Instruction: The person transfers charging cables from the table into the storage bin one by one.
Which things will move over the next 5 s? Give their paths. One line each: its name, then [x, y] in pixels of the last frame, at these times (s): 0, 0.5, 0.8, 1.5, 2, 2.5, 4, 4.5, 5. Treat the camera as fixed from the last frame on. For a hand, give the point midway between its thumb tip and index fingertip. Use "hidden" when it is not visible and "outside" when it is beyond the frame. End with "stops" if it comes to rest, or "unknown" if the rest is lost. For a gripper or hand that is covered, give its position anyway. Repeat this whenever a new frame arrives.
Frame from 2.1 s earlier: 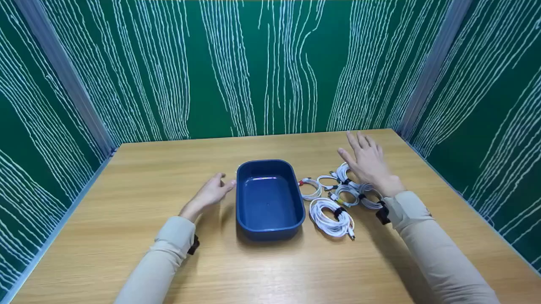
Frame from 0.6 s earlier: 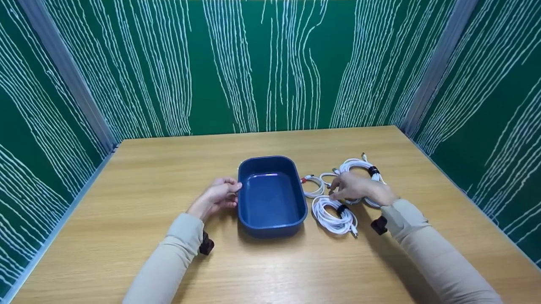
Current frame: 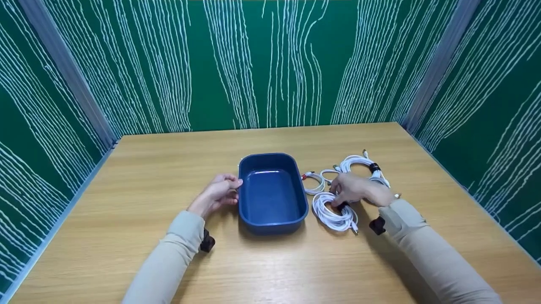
large white cable coil with black strap: [335, 212] [335, 210] [335, 211] [333, 208] [330, 203] [329, 194] [322, 183] [317, 180] [311, 178]
right hand: [343, 200] [346, 196] [347, 195] [341, 192] [340, 189] [339, 181] [334, 170] [329, 168] [324, 167]

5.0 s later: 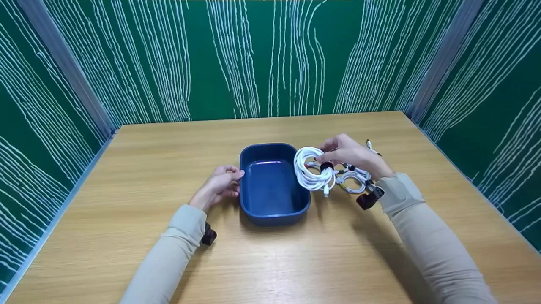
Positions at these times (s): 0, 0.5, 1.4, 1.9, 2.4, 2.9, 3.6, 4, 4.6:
large white cable coil with black strap: [314, 169] [307, 168] [295, 171] [293, 173] [289, 175] [286, 177] [283, 179] [282, 181] [276, 188]
right hand: [327, 158] [321, 157] [310, 158] [307, 160] [303, 162] [299, 163] [296, 165] [294, 167] [293, 158]

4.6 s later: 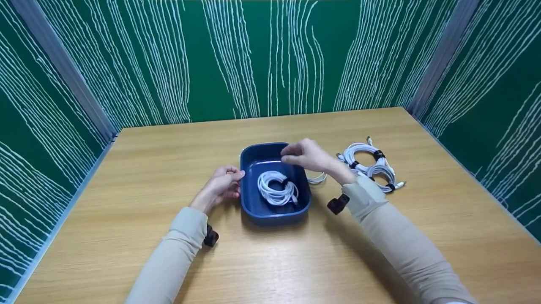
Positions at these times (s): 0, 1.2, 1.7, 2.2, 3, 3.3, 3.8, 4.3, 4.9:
small white cable coil with red ties: [316, 177] [316, 177] [314, 176] [317, 183] [324, 177] [325, 173] [322, 169] [322, 166] [312, 169]
right hand: [293, 157] [327, 156] [324, 166] [325, 171] [337, 164] [337, 159] [333, 155] [334, 152] [324, 155]

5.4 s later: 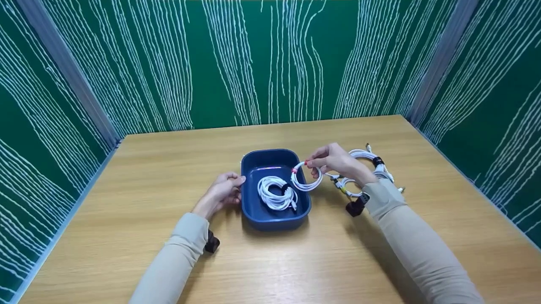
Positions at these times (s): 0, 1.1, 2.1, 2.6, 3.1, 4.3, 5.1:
small white cable coil with red ties: [307, 177] [288, 195] stops
right hand: [318, 163] [302, 157] [352, 166] [340, 171] [340, 175] [348, 171] [345, 163]

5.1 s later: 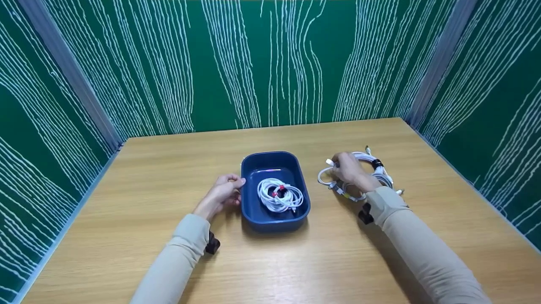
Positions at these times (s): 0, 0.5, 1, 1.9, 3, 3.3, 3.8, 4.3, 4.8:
short white cable loop with green tie: [328, 175] [327, 176] [322, 173] [315, 170] [302, 166] [293, 166] [280, 175] [281, 188] [281, 188]
right hand: [344, 165] [344, 166] [340, 163] [332, 161] [320, 156] [311, 156] [297, 162] [322, 158] [365, 174]

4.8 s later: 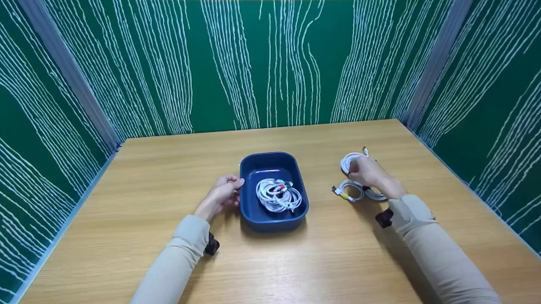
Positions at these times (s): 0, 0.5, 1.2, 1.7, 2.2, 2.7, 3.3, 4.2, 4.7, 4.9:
small white cable coil with yellow tie: [350, 191] [350, 191] [350, 191] [350, 192] [344, 186] [339, 181] [331, 175] [320, 170] [313, 170] [310, 170]
right hand: [362, 174] [361, 177] [358, 177] [358, 181] [355, 176] [353, 173] [344, 167] [333, 163] [326, 163] [324, 163]

